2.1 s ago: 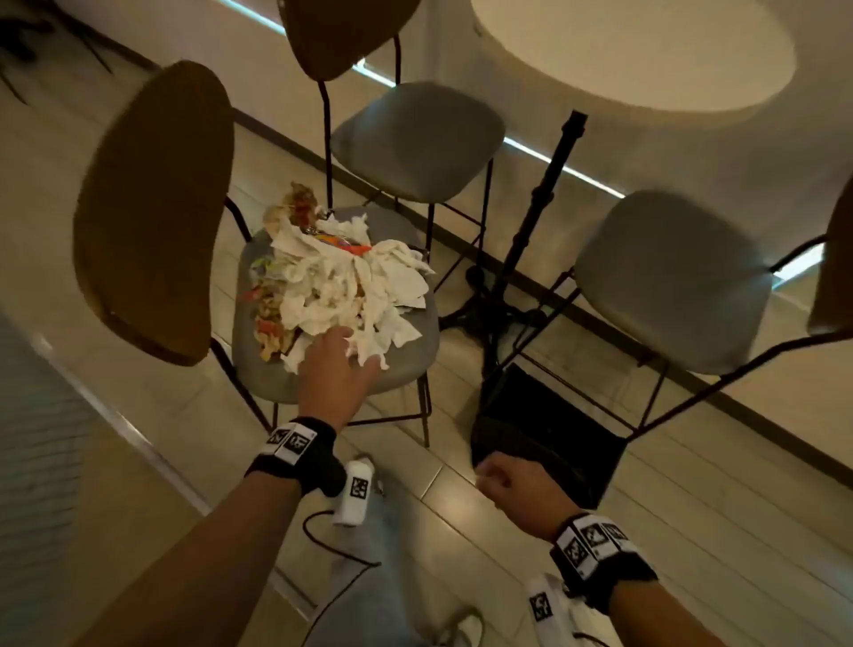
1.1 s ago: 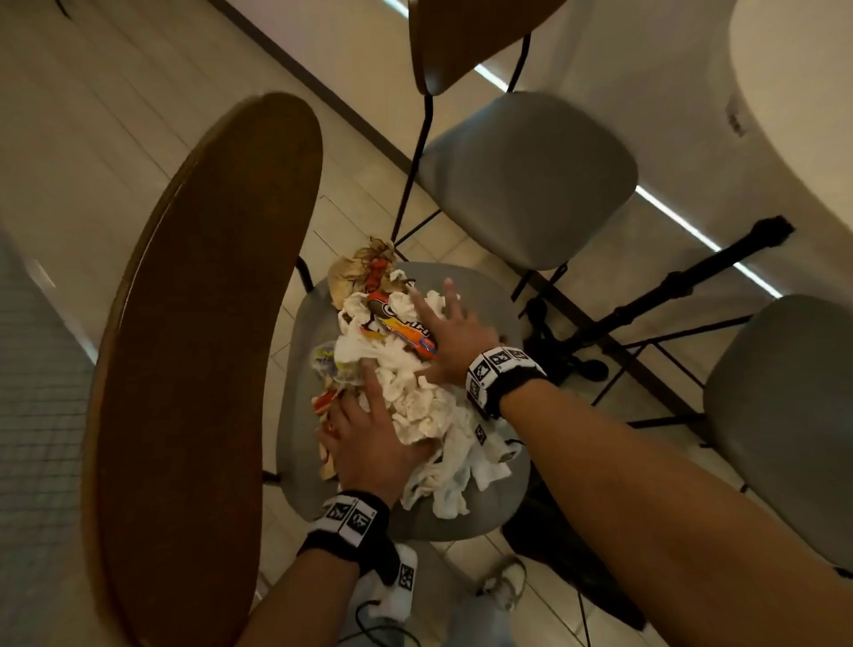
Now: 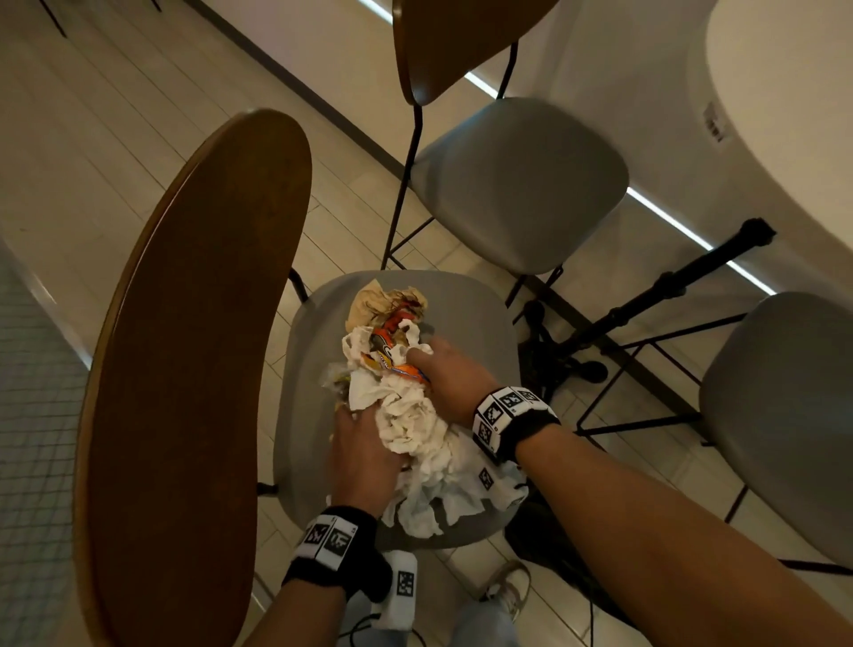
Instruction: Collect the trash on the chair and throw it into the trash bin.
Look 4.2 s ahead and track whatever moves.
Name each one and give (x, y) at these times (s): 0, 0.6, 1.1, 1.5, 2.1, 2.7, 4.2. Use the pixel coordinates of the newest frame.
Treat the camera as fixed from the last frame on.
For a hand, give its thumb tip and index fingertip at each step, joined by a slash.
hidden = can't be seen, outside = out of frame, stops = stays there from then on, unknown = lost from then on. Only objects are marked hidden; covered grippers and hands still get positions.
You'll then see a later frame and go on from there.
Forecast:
bunch of white tissues and snack wrappers: (407, 411) (398, 406) (498, 377) outside (689, 527) (597, 515) (572, 510)
small white tissue scrap: hidden hidden hidden (672, 585) hidden hidden (524, 539)
left hand: (411, 433)/(383, 387) (383, 431)/(364, 395) unknown
right hand: (426, 385)/(412, 365) (405, 380)/(405, 357) (495, 363)/(517, 305) outside (699, 541)/(714, 522) (611, 534)/(616, 514) (526, 574)/(529, 570)

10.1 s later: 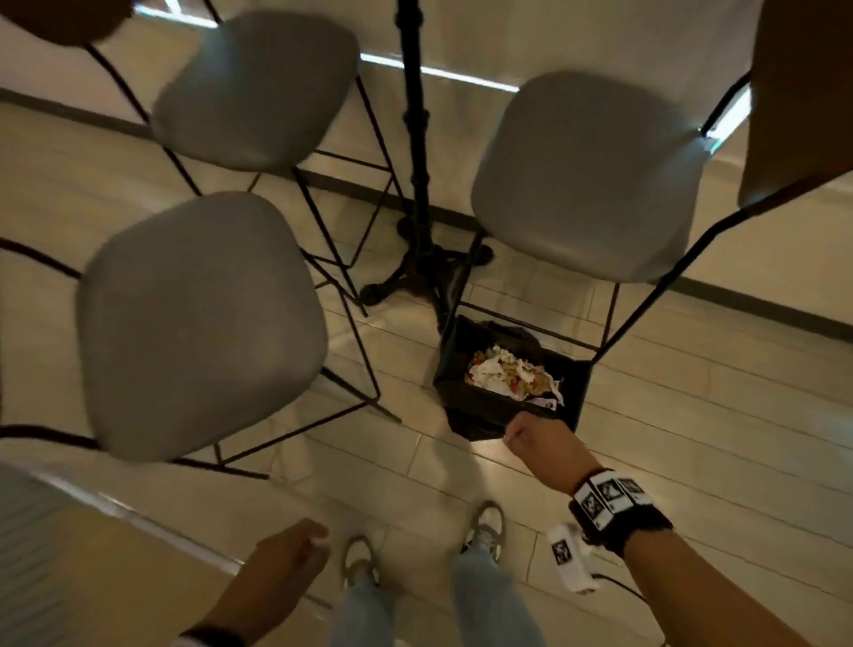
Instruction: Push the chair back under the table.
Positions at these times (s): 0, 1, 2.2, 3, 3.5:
grey chair with wooden backrest: (193, 327) (209, 307) (308, 341) (344, 313) (351, 303)

